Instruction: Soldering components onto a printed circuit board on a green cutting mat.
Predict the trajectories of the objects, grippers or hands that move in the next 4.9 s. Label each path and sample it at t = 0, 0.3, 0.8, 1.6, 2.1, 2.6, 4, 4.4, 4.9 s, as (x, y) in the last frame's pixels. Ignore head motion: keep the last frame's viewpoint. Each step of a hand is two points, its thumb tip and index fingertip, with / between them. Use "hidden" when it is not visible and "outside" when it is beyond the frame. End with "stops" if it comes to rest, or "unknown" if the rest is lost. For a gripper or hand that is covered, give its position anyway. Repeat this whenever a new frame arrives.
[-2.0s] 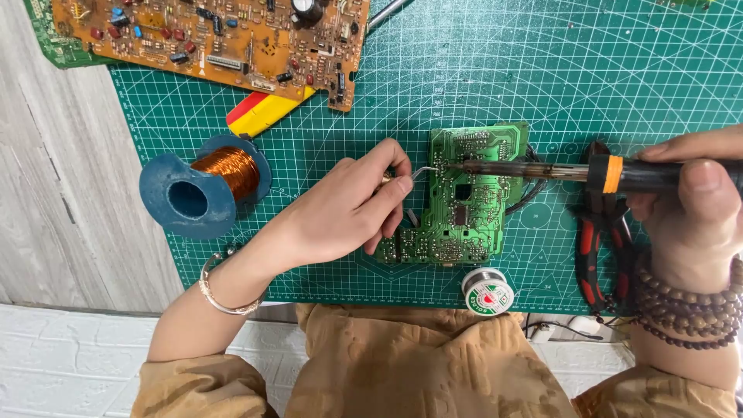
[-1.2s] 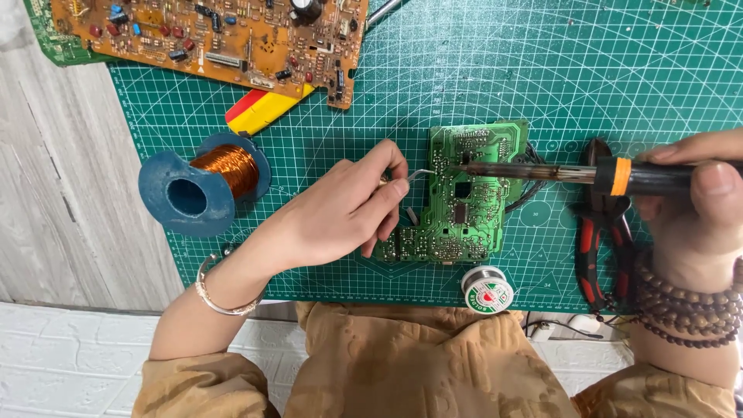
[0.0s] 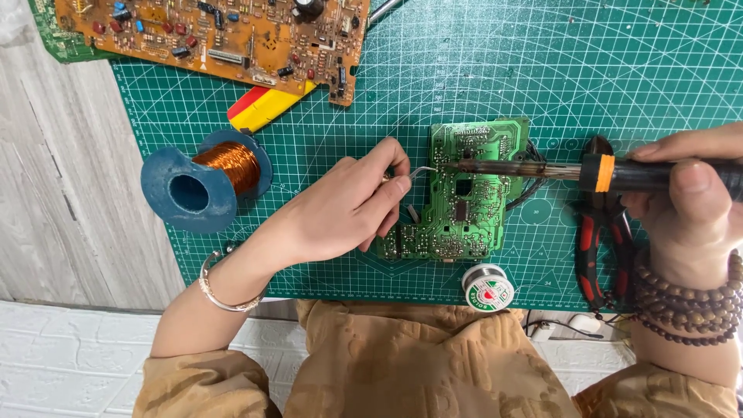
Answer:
black soldering iron with orange band: (597, 173) (596, 176) (593, 176) (593, 175) (643, 197) (659, 189) (680, 171) (682, 173) (624, 181)
curved metal tweezers: (410, 175) (410, 174) (410, 175) (409, 174) (413, 202) (416, 219) (433, 194) (412, 183) (398, 189)
small green circuit board with black cable: (468, 193) (468, 193) (468, 193) (468, 193) (468, 193) (477, 187) (512, 147) (501, 147) (508, 149)
left hand: (404, 183)/(401, 192) (404, 179)/(401, 188) (404, 181)/(401, 189) (406, 179)/(399, 189) (405, 205)/(400, 208) (409, 220)/(398, 224) (429, 199)/(424, 202) (408, 188)/(400, 190) (391, 199)/(387, 201)
right hand: (692, 164)/(659, 155) (685, 170)/(655, 159) (688, 173)/(655, 159) (688, 171)/(655, 158) (741, 184)/(691, 179) (731, 172)/(698, 165) (717, 165)/(710, 151) (710, 165)/(691, 153) (724, 169)/(677, 162)

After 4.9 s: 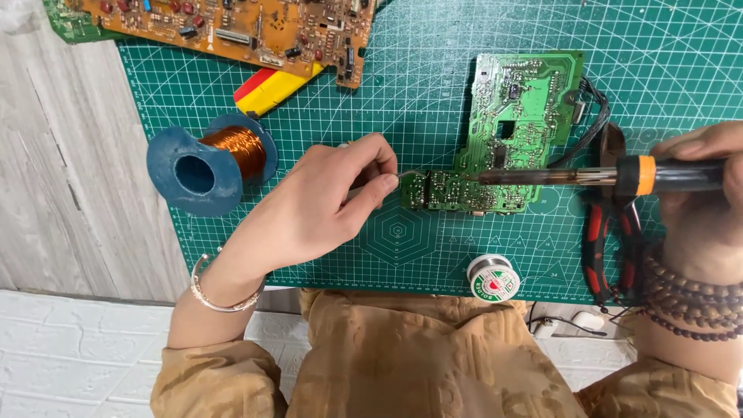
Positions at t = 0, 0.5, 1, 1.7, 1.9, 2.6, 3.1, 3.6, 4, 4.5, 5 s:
black soldering iron with orange band: (635, 175) (592, 179) (694, 164) (715, 151) (714, 156) (696, 165) (682, 166) (650, 170) (655, 171) (652, 172) (657, 167)
curved metal tweezers: (398, 176) (388, 184) (395, 190) (422, 176) (408, 181) (423, 159) (436, 171) (433, 168) (420, 160) (415, 158) (421, 166)
small green circuit board with black cable: (510, 136) (504, 135) (504, 135) (507, 134) (485, 141) (464, 141) stops
left hand: (391, 186)/(387, 188) (383, 192)/(378, 199) (392, 198)/(383, 201) (415, 187)/(412, 181) (400, 189)/(395, 186) (415, 172)/(414, 169) (427, 184)/(421, 179) (423, 176)/(419, 175) (412, 168)/(407, 169) (409, 166)/(401, 169) (410, 173)/(409, 170)
right hand: (741, 162)/(692, 155) (689, 168)/(651, 155) outside/(739, 144) outside outside outside outside/(742, 151) outside/(722, 147) outside/(723, 150) outside/(721, 149) outside/(724, 147)

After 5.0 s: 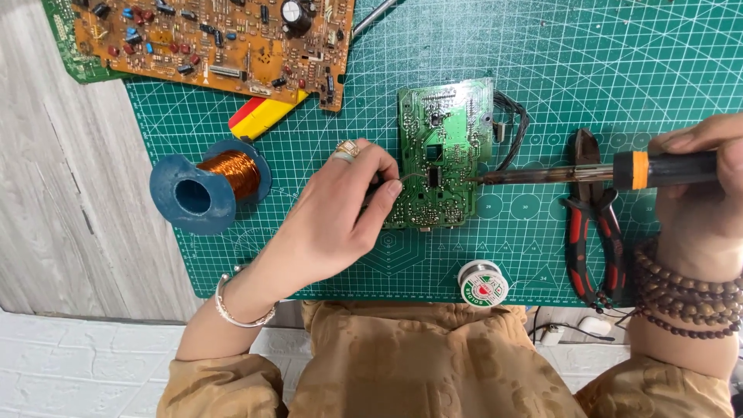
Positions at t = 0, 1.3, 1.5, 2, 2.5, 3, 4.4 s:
black soldering iron with orange band: (630, 170) (643, 159) (643, 161) (642, 163) (650, 166) (630, 171) (600, 173)
curved metal tweezers: (402, 181) (398, 189) (397, 187) (386, 180) (399, 177) (410, 183) (423, 178)
small green circuit board with black cable: (439, 158) (432, 186) (430, 185) (431, 183) (432, 186) (439, 192) (440, 191)
left hand: (392, 188)/(391, 186) (392, 193)/(387, 192) (389, 194)/(383, 191) (380, 185)/(376, 186) (394, 186)/(395, 179) (406, 189)/(401, 187) (417, 184)/(414, 189)
right hand: (741, 146)/(691, 148) (727, 133)/(695, 142) (738, 137)/(695, 143) outside/(702, 144) outside/(710, 145) (742, 149)/(697, 146) (711, 156)/(665, 150)

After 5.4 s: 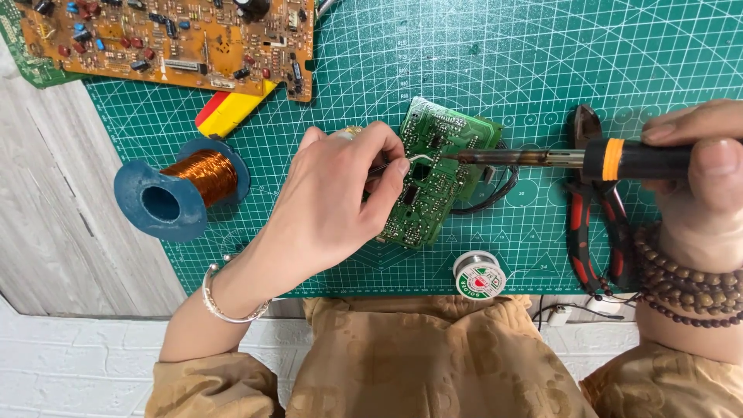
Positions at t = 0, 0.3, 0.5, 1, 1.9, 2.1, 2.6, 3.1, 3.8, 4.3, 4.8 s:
right hand: (718, 145)/(667, 137) (724, 145)/(669, 135) (725, 144)/(666, 136) (721, 142)/(669, 135) (689, 146)/(660, 138) (691, 144)/(663, 136) (681, 145)/(663, 134) (694, 143)/(663, 135) stops

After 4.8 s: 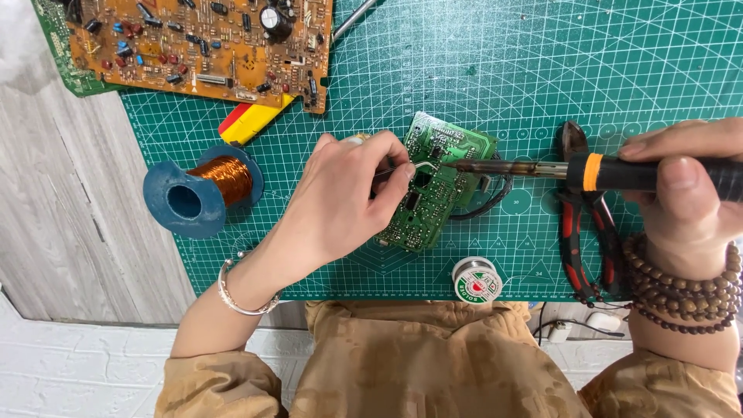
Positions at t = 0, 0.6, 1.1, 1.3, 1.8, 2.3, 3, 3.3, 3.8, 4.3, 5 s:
black soldering iron with orange band: (584, 172) (585, 174) (591, 176) (585, 178) (580, 178) (579, 179) (577, 181) (577, 181) (576, 182) (576, 183) (572, 188)
right hand: (671, 159)/(646, 152) (673, 161)/(646, 153) (684, 164)/(652, 155) (675, 166)/(645, 160) (661, 169)/(643, 158) (664, 168)/(646, 157) (661, 170)/(643, 159) (659, 172)/(643, 159) (659, 174)/(641, 162) (660, 173)/(640, 160) (645, 180)/(631, 175)

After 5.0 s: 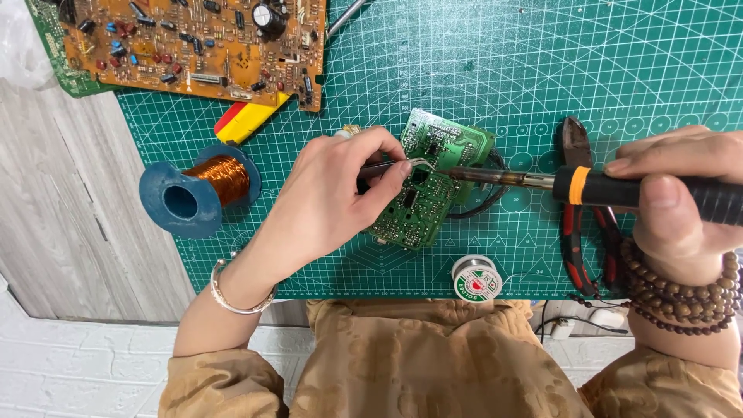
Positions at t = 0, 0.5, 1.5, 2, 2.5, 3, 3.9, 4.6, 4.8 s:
black soldering iron with orange band: (571, 183) (573, 180) (574, 179) (574, 180) (571, 185) (555, 179) (534, 164) (583, 157) (593, 155)
curved metal tweezers: (409, 161) (408, 165) (410, 164) (409, 164) (407, 161) (409, 162) (391, 156) stops
left hand: (405, 172)/(397, 171) (405, 175)/(396, 176) (406, 174)/(396, 175) (406, 174)/(397, 174) (403, 172)/(395, 171) (405, 174)/(400, 169) (400, 161)/(388, 161) (399, 157)/(390, 155) (401, 156)/(389, 154)
right hand: (645, 175)/(631, 170) (656, 168)/(642, 164) (656, 170)/(640, 165) (656, 169)/(638, 163) (649, 177)/(635, 168) (623, 170)/(612, 158) (600, 132)/(602, 129) (687, 132)/(647, 136) (707, 130)/(661, 134)

